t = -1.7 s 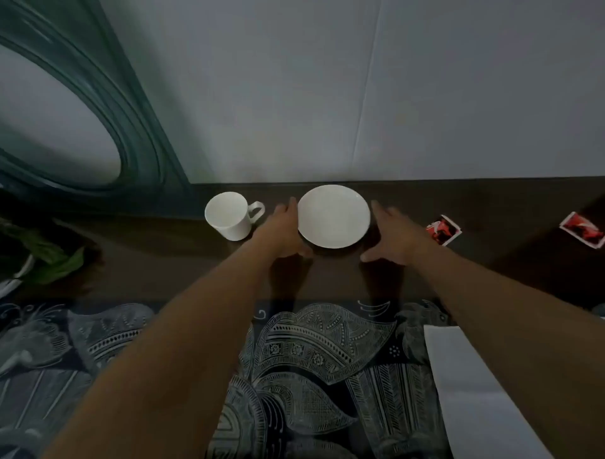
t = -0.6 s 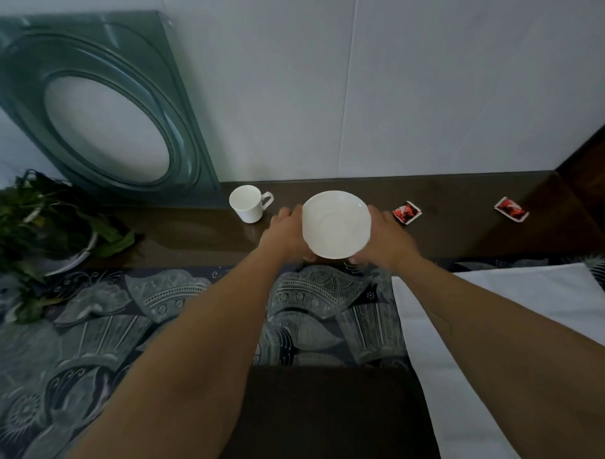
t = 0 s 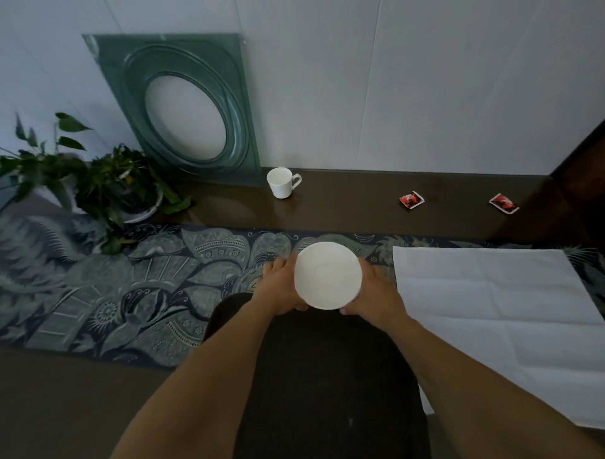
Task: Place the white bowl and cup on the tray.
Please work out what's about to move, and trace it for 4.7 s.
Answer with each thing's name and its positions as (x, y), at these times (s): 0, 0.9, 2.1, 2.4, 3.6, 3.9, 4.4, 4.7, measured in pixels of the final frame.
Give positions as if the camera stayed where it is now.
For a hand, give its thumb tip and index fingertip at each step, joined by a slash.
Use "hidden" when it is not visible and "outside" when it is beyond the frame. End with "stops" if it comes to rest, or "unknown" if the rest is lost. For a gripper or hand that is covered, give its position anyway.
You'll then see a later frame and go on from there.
shallow white bowl (saucer): (328, 275) (277, 340) (276, 346) stops
left hand: (305, 310)/(295, 255) (246, 375)/(245, 314) (243, 375)/(241, 321) (230, 360)/(239, 326) (258, 229)/(258, 221) (262, 209)/(261, 199) (278, 194)/(271, 171) (278, 198)/(273, 177)
right hand: (335, 314)/(351, 262) (277, 384)/(303, 327) (276, 383)/(301, 329) (291, 371)/(304, 327) (305, 226)/(311, 220) (304, 204)/(311, 191) (300, 180)/(300, 174) (301, 179)/(302, 180)

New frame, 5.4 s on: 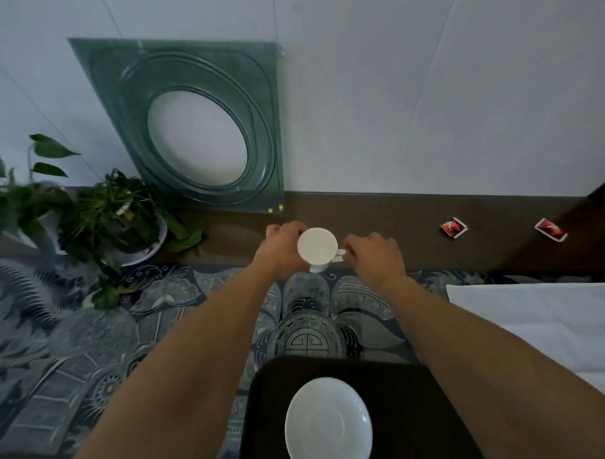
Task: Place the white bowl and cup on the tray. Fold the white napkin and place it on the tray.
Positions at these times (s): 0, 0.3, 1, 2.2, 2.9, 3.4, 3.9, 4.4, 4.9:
white cup with handle: (318, 249) (321, 311) (328, 425) stops
white cloth napkin: (544, 326) (544, 326) (544, 326) (544, 326) (544, 326) (544, 326) (544, 326) (544, 326) (603, 381)
left hand: (310, 272)/(304, 235) (310, 338)/(307, 289) (310, 455)/(317, 393) (318, 400)/(321, 366) outside outside outside outside outside
right hand: (344, 251)/(345, 248) (352, 316)/(350, 308) (359, 446)/(360, 428) outside outside outside outside outside outside

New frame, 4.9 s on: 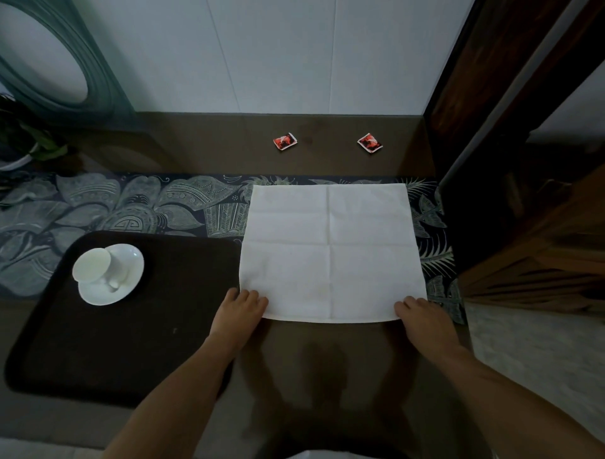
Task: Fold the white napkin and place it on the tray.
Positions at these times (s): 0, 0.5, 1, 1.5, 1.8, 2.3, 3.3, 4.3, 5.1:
white cloth napkin: (330, 249) (332, 250) (332, 239) (332, 224) (332, 222) (332, 222) (331, 214) (332, 219) (373, 207)
left hand: (250, 313)/(260, 297) (254, 308)/(258, 301) (247, 258)/(247, 258) (249, 203)/(252, 205) (254, 190)/(255, 195) (253, 185)/(251, 189) (320, 241)/(308, 221) (260, 218)/(250, 217) (400, 205)/(396, 204)
right hand: (415, 320)/(404, 316) (428, 318)/(418, 316) (422, 259)/(421, 254) (409, 197)/(408, 194) (402, 185)/(400, 182) (402, 181)/(402, 179) (345, 233)/(354, 212) (392, 254)/(405, 233) (403, 258)/(418, 239)

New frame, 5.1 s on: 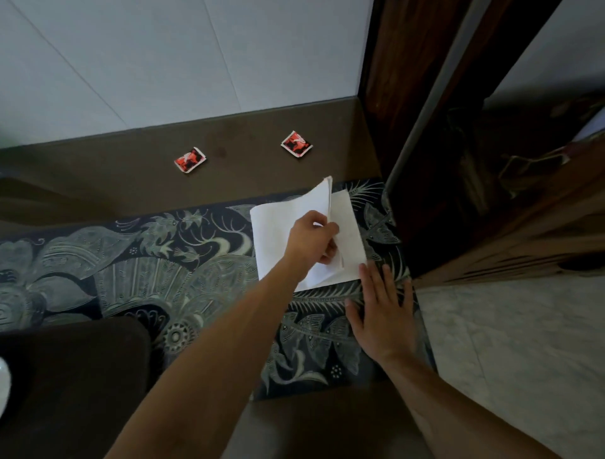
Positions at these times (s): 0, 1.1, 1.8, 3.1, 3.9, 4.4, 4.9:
white cloth napkin: (302, 238) (306, 243) (304, 243) (304, 243) (308, 250) (309, 266) (309, 265)
left hand: (335, 231)/(331, 231) (357, 227)/(349, 234) (292, 255)/(287, 243) (262, 221)/(251, 207) (261, 223)/(258, 217) (267, 287)/(268, 275) (276, 286)/(268, 280)
right hand: (350, 298)/(367, 266) (347, 297)/(374, 263) (346, 261)/(352, 233) (323, 216)/(325, 186) (337, 214)/(331, 206) (352, 276)/(339, 261) (341, 270)/(343, 260)

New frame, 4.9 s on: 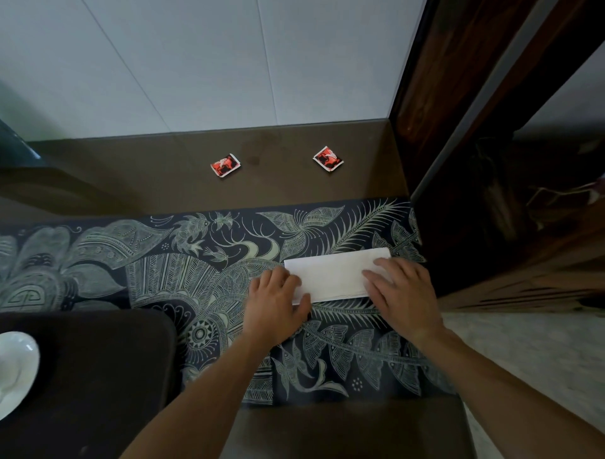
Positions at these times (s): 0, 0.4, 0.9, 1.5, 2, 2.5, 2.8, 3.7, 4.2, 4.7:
white cloth napkin: (337, 275) (340, 274) (340, 274) (341, 277) (338, 280) (285, 332) (180, 390) outside outside (113, 456)
left hand: (304, 293)/(295, 286) (337, 275)/(328, 248) (321, 279)/(305, 250) (305, 278)/(298, 251) (287, 280)/(284, 268) (203, 337)/(205, 327) (80, 403)/(85, 391) outside outside outside/(11, 458)
right hand: (370, 283)/(370, 273) (340, 275)/(342, 245) (356, 276)/(371, 244) (372, 273)/(379, 246) (383, 271)/(390, 260) (337, 318)/(344, 300) (235, 374)/(241, 357) outside outside/(142, 443) outside/(139, 446)

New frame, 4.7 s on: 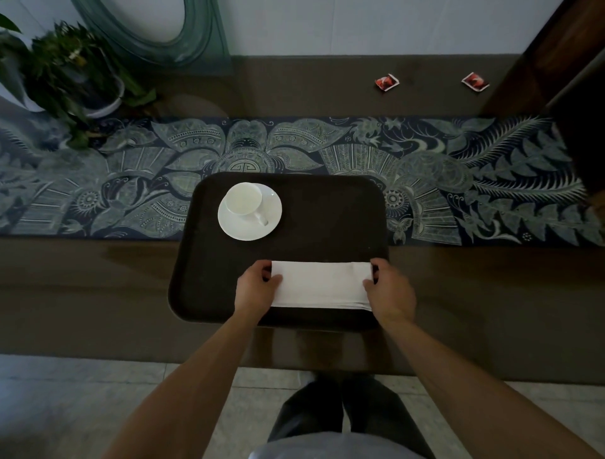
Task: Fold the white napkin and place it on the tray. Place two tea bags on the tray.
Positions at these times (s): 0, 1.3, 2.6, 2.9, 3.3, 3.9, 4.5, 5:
red and black tea bag packet: (387, 82) (387, 82) (387, 82) (387, 82) (388, 82) (387, 86) (406, 114) (413, 179)
red and black tea bag packet: (475, 82) (475, 82) (475, 82) (475, 82) (474, 82) (473, 86) (491, 117) (487, 168)
left hand: (277, 275)/(271, 265) (367, 242)/(356, 229) (409, 142)/(397, 142) (397, 112)/(385, 112) (390, 81)/(377, 76) (387, 89)/(382, 78) (405, 110)/(408, 110) (415, 184)/(415, 177)
right hand: (368, 277)/(374, 258) (444, 241)/(444, 232) (490, 135)/(485, 133) (482, 106)/(477, 105) (481, 81)/(483, 77) (473, 89)/(477, 76) (493, 125)/(492, 115) (489, 178)/(491, 162)

